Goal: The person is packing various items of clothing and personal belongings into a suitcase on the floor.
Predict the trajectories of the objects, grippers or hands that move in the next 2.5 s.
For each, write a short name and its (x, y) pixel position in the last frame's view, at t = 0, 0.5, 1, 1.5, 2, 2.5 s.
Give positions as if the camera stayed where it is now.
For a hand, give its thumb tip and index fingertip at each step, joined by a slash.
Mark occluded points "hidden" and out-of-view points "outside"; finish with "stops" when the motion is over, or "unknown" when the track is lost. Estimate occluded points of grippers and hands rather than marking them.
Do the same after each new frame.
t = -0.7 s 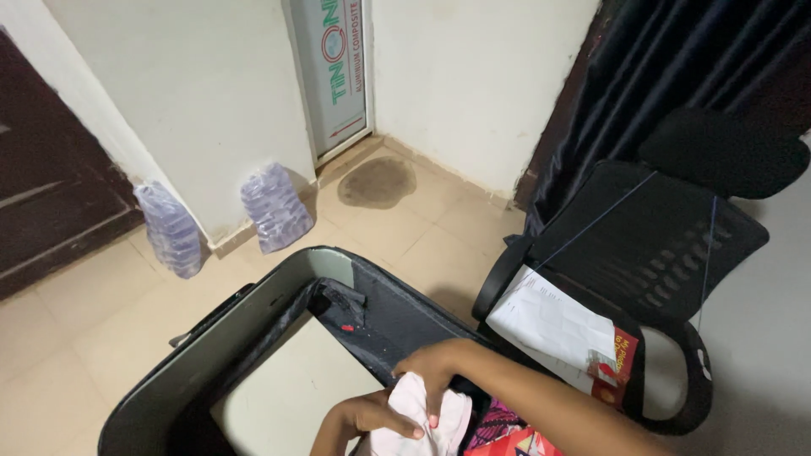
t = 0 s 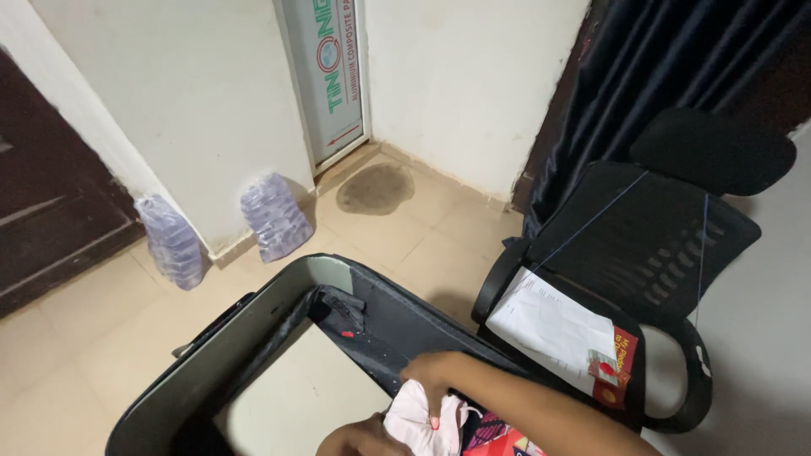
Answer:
pale pink folded garment: (422, 421) (427, 405) (431, 379) stops
right hand: (443, 429)/(408, 387) (457, 396)/(408, 358) (375, 413)/(365, 379) outside unknown

